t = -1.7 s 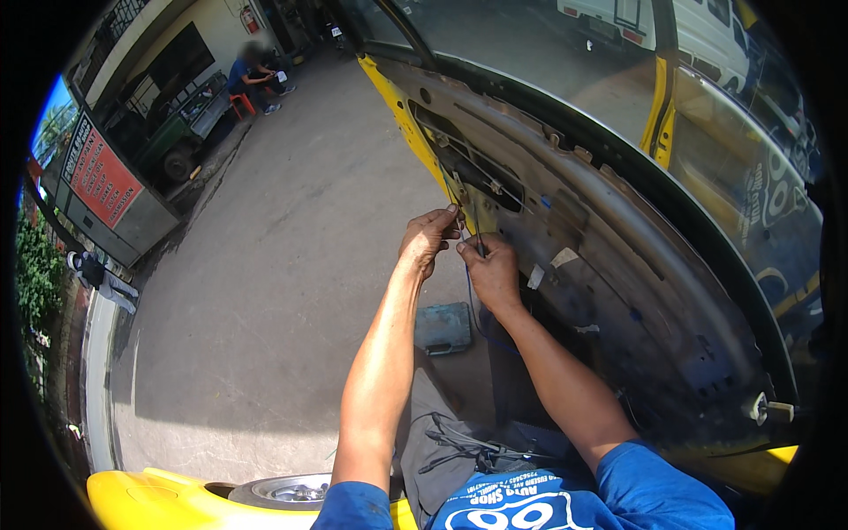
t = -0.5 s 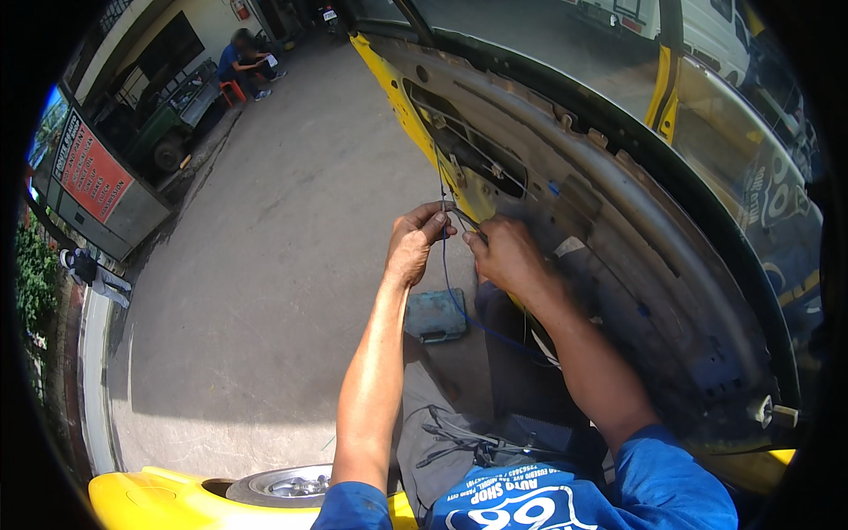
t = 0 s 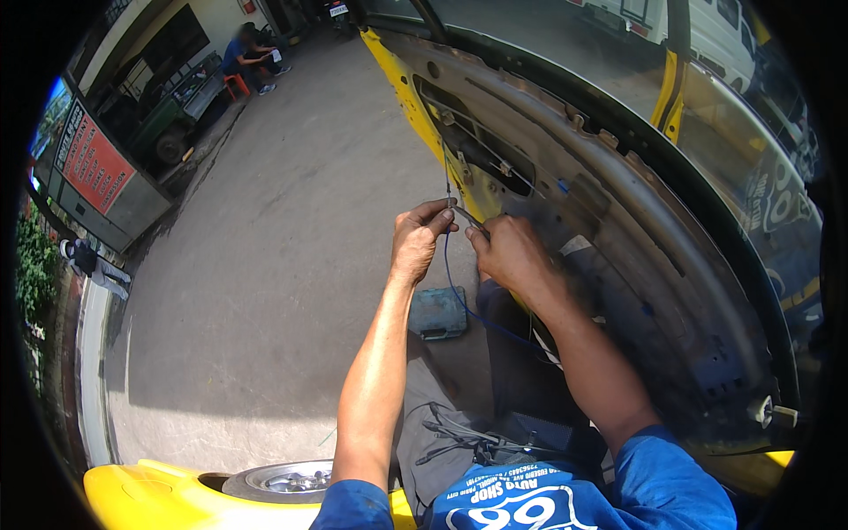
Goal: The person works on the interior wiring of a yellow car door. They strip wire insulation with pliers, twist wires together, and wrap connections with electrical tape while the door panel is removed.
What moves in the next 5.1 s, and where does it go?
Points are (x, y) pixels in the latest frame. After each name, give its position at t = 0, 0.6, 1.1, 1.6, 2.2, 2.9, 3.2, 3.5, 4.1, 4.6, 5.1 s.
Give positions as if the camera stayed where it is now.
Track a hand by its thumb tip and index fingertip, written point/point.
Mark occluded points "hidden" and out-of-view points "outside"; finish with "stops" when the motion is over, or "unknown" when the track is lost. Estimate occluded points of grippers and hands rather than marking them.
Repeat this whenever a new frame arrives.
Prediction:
thin blue wire: (447, 268) (448, 266) (435, 263) (440, 265) (442, 267) (455, 266) (459, 257) (463, 253) (467, 255) (465, 251) (470, 262)
left hand: (452, 212)/(453, 203) (455, 211)/(452, 203) (434, 203)/(431, 190) (442, 204)/(436, 195) (442, 204)/(438, 194) (451, 195)/(456, 208) (462, 194)/(455, 209) (459, 194)/(457, 208) (459, 197)/(464, 208) (462, 198)/(461, 210) (448, 194)/(463, 202)
right hand: (470, 233)/(486, 240) (472, 221)/(490, 233) (471, 223)/(489, 233) (463, 220)/(484, 232) (459, 226)/(482, 232) (474, 227)/(493, 235) (477, 227)/(495, 235) (473, 230)/(485, 234) (464, 228)/(471, 233) stops

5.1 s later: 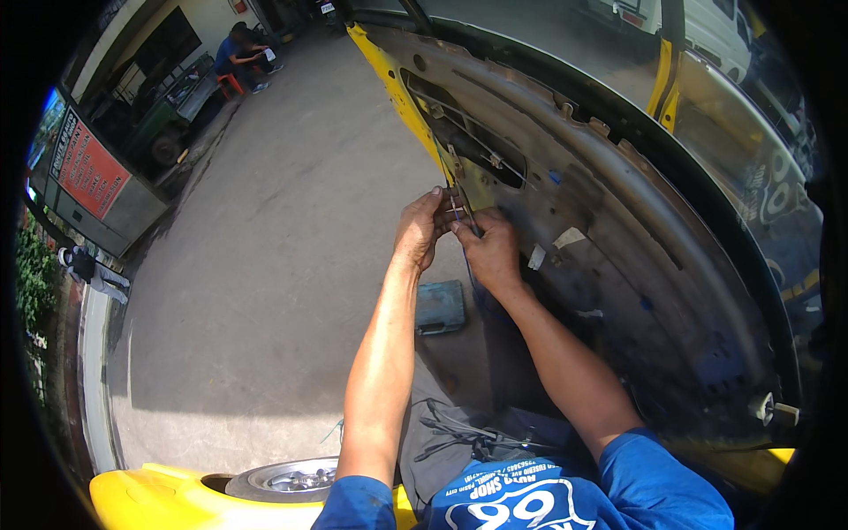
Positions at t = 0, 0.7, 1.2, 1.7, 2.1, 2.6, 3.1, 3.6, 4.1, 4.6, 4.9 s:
needle-nose pliers: (472, 219) (472, 224) (479, 243) (514, 291) (538, 324) (542, 330) (529, 379) (530, 372) (387, 287) (450, 313) (457, 265)
thin blue wire: (464, 256) (469, 266) (461, 275) (462, 342) (504, 372) (503, 374) (494, 394) (501, 391) (418, 438) (418, 422) (424, 435)
left hand: (440, 188)/(456, 196) (443, 190)/(451, 195) (462, 221)/(471, 220) (470, 313)/(457, 281) (499, 377)/(499, 364) (496, 380)/(498, 373) (495, 387)/(495, 371) (502, 388)/(500, 381) (404, 412)/(410, 409) (400, 400)/(411, 393) (405, 403)/(417, 395)
right hand: (455, 225)/(464, 228) (460, 233)/(471, 234) (468, 256)/(480, 256) (493, 311)/(495, 304) (520, 352)/(525, 347) (529, 353)/(522, 344) (530, 401)/(527, 391) (532, 386)/(542, 393) (398, 296)/(430, 299) (446, 324)/(445, 333) (458, 277)/(463, 271)

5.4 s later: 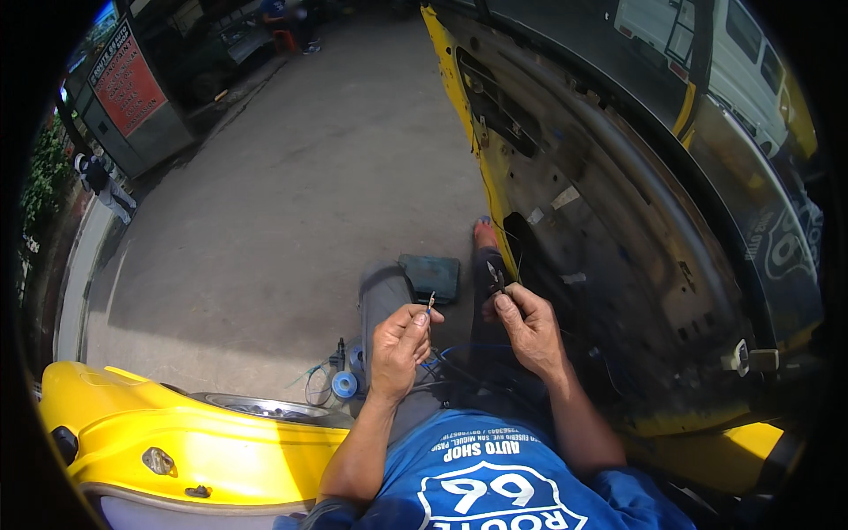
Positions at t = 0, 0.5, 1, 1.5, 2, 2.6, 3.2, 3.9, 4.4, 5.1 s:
needle-nose pliers: (498, 281) (492, 303) (472, 329) (472, 328) (473, 332) (477, 328) (475, 328) (488, 292) (493, 322) (480, 310)
thin blue wire: (432, 347) (438, 348) (437, 350) (437, 350) (440, 351) (444, 348) (443, 348) (454, 335) (456, 370) (461, 350)
left hand: (421, 315)/(439, 318) (431, 316)/(448, 323) (437, 321)/(452, 325) (438, 323)/(452, 326) (442, 327)/(450, 329) (449, 326)/(453, 325) (448, 322)/(453, 319) (461, 332)/(458, 321) (458, 344)/(473, 354) (467, 345)/(471, 348)
right hand: (498, 297)/(491, 307) (488, 324)/(482, 338) (470, 343)/(481, 344) (471, 341)/(481, 341) (471, 340)/(493, 351) (479, 338)/(502, 357) (476, 337)/(492, 344) (475, 319)/(472, 314) (475, 345)/(469, 341) (475, 335)/(471, 325)

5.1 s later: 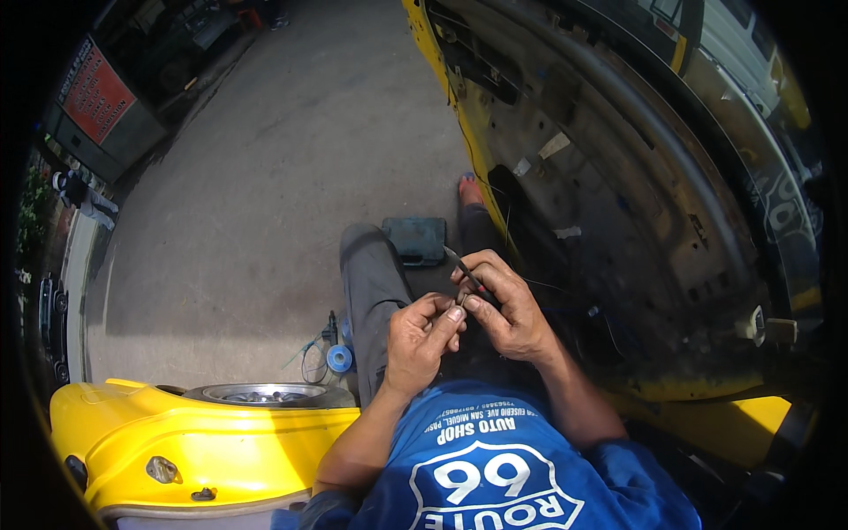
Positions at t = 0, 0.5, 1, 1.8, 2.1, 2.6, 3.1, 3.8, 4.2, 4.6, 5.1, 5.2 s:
needle-nose pliers: (468, 273) (473, 263) (478, 261) (474, 269) (473, 270) (463, 276) (466, 266) (464, 277) (461, 261) (477, 259) (454, 296) (452, 295)
thin blue wire: (450, 318) (452, 308) (449, 326) (456, 314) (443, 339) (448, 330) (446, 331) (445, 332) (440, 343) (436, 346) (422, 331) (421, 330)
left hand: (457, 312)/(461, 315) (464, 304)/(455, 296) (454, 299)/(462, 299) (460, 310)/(461, 311) (434, 302)/(446, 301) (446, 309)/(453, 309) (443, 300)/(445, 299) (442, 307)/(440, 312) (433, 295)/(445, 306) (427, 300)/(429, 301) (412, 302)/(408, 293) (410, 301)/(407, 292)
right hand: (464, 301)/(459, 290) (470, 288)/(468, 279) (470, 289)/(468, 283) (473, 301)/(469, 287) (467, 304)/(464, 293) (467, 303)/(468, 293) (452, 304)/(451, 292) (476, 303)/(470, 294) (452, 301)/(445, 283) (473, 286)/(466, 276) (460, 328)/(461, 309) (458, 329)/(459, 309)

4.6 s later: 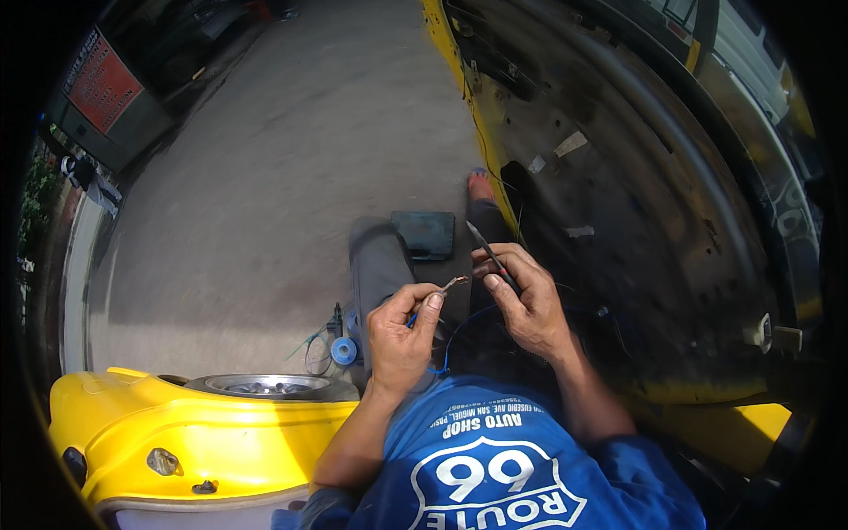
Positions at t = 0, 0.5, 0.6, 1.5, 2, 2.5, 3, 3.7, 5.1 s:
needle-nose pliers: (490, 256) (466, 292) (465, 291) (373, 265) (368, 278) (417, 268) (428, 276) (421, 287) (475, 277)
thin blue wire: (447, 342) (433, 326) (432, 326) (383, 353) (377, 365) (392, 312) (378, 313) (424, 312) (437, 323)
left hand: (438, 296)/(440, 296) (423, 297)/(420, 287) (422, 296)/(418, 286) (352, 288)/(363, 300) (347, 299)/(362, 299) (385, 287)/(387, 278) (393, 291)/(389, 283) (422, 308)/(421, 297) (443, 320)/(447, 309)
right hand: (486, 282)/(479, 272) (471, 325)/(473, 305) (470, 325)/(471, 306) (379, 273)/(406, 274) (370, 285)/(398, 298) (422, 282)/(440, 281) (431, 294)/(438, 286) (440, 302)/(433, 288) (463, 313)/(462, 303)

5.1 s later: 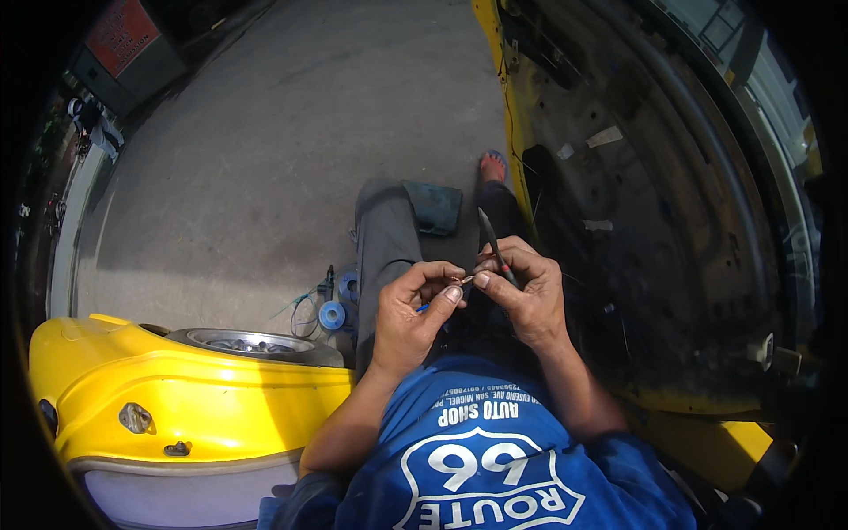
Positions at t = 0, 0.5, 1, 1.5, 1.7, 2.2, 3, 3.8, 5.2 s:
needle-nose pliers: (494, 246) (487, 242) (502, 237) (474, 246) (471, 252) (493, 243) (464, 266) (478, 264) (502, 265)
thin blue wire: (448, 289) (467, 282) (441, 283) (455, 283) (460, 280) (455, 305) (479, 315) (461, 296) (470, 302)
right hand: (478, 282)/(476, 272) (476, 272)/(477, 273) (471, 270)/(474, 258) (470, 277)/(464, 271) (474, 275)/(469, 266) (486, 275)/(481, 266) (468, 287)/(454, 292) (473, 294)/(470, 285) (484, 292)/(485, 277)

